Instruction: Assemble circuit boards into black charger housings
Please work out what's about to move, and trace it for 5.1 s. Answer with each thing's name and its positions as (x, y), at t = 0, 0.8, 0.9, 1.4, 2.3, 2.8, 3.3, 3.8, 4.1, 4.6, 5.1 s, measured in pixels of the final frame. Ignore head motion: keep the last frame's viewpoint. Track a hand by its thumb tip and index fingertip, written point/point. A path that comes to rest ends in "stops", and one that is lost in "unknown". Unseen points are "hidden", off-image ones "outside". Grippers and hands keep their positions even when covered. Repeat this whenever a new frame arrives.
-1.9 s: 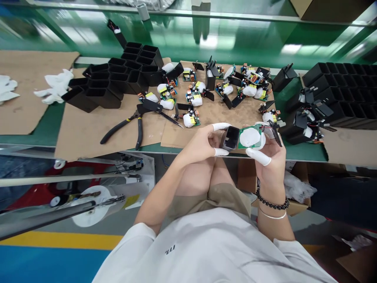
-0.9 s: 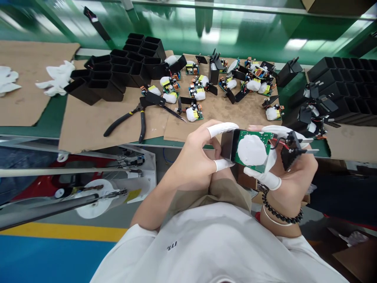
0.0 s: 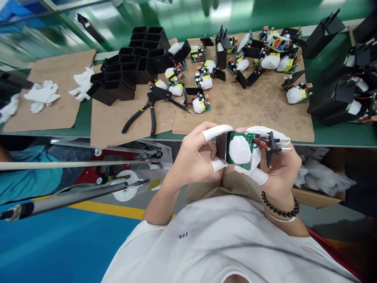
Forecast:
black charger housing: (223, 146) (221, 149) (221, 148) (224, 153) (224, 155) (226, 153) (226, 152) (230, 151) (232, 149) (233, 130) (233, 120)
green circuit board with plug cap: (241, 149) (240, 154) (241, 153) (244, 160) (242, 161) (243, 158) (243, 156) (245, 153) (244, 150) (243, 127) (238, 114)
left hand: (228, 159)/(234, 132) (233, 163)/(234, 132) (234, 163)/(234, 131) (238, 166)/(236, 133) (237, 165)/(239, 135) (238, 163)/(242, 133) (240, 169)/(240, 133) (240, 171)/(237, 136) (236, 168)/(233, 135) (237, 145)/(236, 118) (235, 134)/(238, 113)
right hand: (228, 172)/(254, 132) (233, 172)/(249, 138) (233, 173)/(254, 136) (240, 176)/(256, 143) (244, 169)/(248, 140) (245, 166)/(248, 138) (241, 167)/(251, 137) (237, 165)/(245, 136) (234, 174)/(249, 119) (252, 125)/(250, 118) (239, 123)/(241, 117)

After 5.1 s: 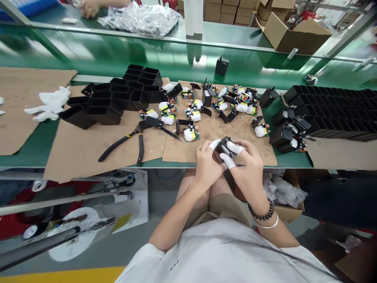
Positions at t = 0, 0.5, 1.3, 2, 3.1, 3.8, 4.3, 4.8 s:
black charger housing: (222, 151) (219, 141) (228, 144) (236, 157) (208, 145) (173, 54) stops
green circuit board with plug cap: (226, 146) (221, 139) (230, 144) (234, 154) (216, 143) (173, 49) stops
green circuit board with plug cap: (310, 79) (310, 79) (310, 79) (310, 79) (310, 79) (257, 70) (244, 68) (235, 146)
left hand: (221, 159)/(223, 142) (192, 161)/(188, 150) (222, 161)/(218, 138) (240, 162)/(224, 134) (204, 145)/(217, 149) (142, 166)/(171, 150) (163, 152)/(173, 137) (103, 120)/(108, 118)
right hand: (225, 152)/(226, 147) (223, 153)/(225, 146) (227, 159)/(232, 144) (237, 155)/(230, 155) (215, 153)/(208, 140) unknown

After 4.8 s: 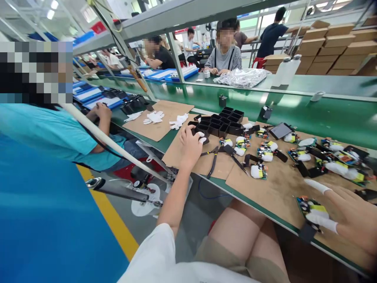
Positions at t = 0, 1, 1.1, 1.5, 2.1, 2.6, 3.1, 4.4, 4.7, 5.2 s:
black charger housing: (199, 134) (281, 191) (280, 189) (279, 188) (308, 227) (310, 239) (309, 237) (312, 243) stops
green circuit board with plug cap: (312, 211) (323, 214) (322, 215) (322, 212) (354, 240) (349, 263) (348, 261) (350, 270) (344, 268) (341, 268)
left hand: (200, 139)/(203, 139) (282, 209)/(278, 174) (281, 208)/(279, 174) (279, 204)/(275, 172) (304, 240)/(312, 209) (308, 247)/(326, 225) (305, 245)/(324, 224) (312, 255)/(329, 231) (314, 258)/(330, 234) (311, 254)/(335, 237)
right hand: (309, 210)/(303, 188) (316, 222)/(324, 197) (325, 228)/(312, 196) (343, 226)/(330, 212) (340, 264)/(356, 229) (332, 280)/(353, 245) (333, 281)/(357, 248) (331, 278)/(360, 255) (329, 282)/(351, 253) (328, 278)/(350, 252)

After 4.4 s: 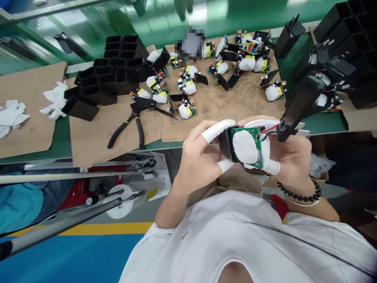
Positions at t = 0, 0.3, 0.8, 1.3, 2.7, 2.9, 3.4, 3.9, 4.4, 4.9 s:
black charger housing: (228, 144) (226, 146) (227, 146) (228, 145) (221, 138) (224, 140) (226, 137) (231, 134) (231, 133) (227, 130)
green circuit board with plug cap: (247, 147) (243, 148) (243, 150) (242, 150) (232, 138) (235, 137) (233, 133) (238, 130) (237, 130) (231, 126)
left hand: (232, 153)/(234, 125) (233, 153)/(235, 128) (231, 152)/(237, 128) (239, 153)/(239, 129) (223, 146)/(225, 125) (226, 148)/(227, 126) (229, 146)/(225, 124) (226, 140)/(227, 121) (227, 141)/(228, 121) (223, 140)/(222, 119)
right hand: (240, 161)/(246, 131) (238, 164)/(243, 134) (240, 161)/(243, 133) (242, 158)/(242, 134) (247, 129)/(250, 89) (244, 128)/(230, 120) (242, 143)/(242, 104) (246, 126)/(247, 120) (247, 134)/(240, 128) (225, 137)/(229, 125)

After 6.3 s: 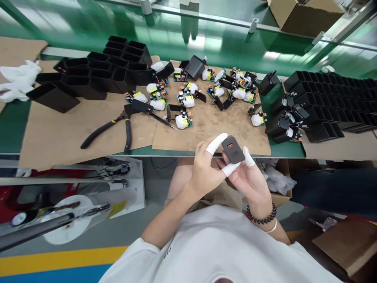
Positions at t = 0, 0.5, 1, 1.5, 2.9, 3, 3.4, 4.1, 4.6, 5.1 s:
black charger housing: (233, 149) (234, 153) (220, 152) (204, 150) (218, 9) stops
green circuit board with plug cap: (231, 146) (232, 149) (228, 156) (215, 151) (220, 2) stops
black charger housing: hidden hidden hidden hidden (212, 137) (212, 135) (212, 126) (211, 129) (212, 130) (209, 128)
green circuit board with plug cap: (328, 70) (328, 70) (328, 70) (328, 70) (283, 69) (282, 66) (259, 70) (242, 121) (237, 129) (234, 136)
left hand: (234, 159)/(225, 134) (241, 168)/(226, 141) unknown
right hand: (241, 146)/(227, 148) (239, 148)/(229, 154) (242, 156)/(238, 158) (236, 146)/(226, 130) (275, 61)/(279, 59) (274, 61)/(277, 60) (257, 71)/(250, 68) (251, 130)/(236, 112) (247, 130)/(245, 128) (240, 129)/(241, 128)

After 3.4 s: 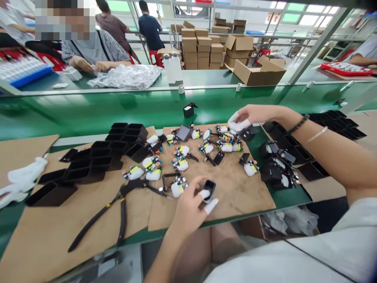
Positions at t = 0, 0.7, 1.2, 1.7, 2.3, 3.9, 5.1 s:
black charger housing: (208, 190) (208, 194) (208, 195) (205, 193) (209, 193) (226, 255) (226, 271)
green circuit board with plug cap: (238, 126) (236, 172) (234, 182) (232, 191) (230, 197) hidden (248, 270)
left hand: (212, 195)/(209, 194) (208, 205)/(207, 189) (207, 206)/(208, 189) (206, 205)/(206, 188) (210, 210)/(200, 172) (235, 263)/(237, 229) (229, 267)/(240, 247)
right hand: (236, 131)/(230, 127) (247, 183)/(228, 165) (242, 184)/(241, 182) (236, 186)/(236, 183) (232, 206)/(229, 196) unknown

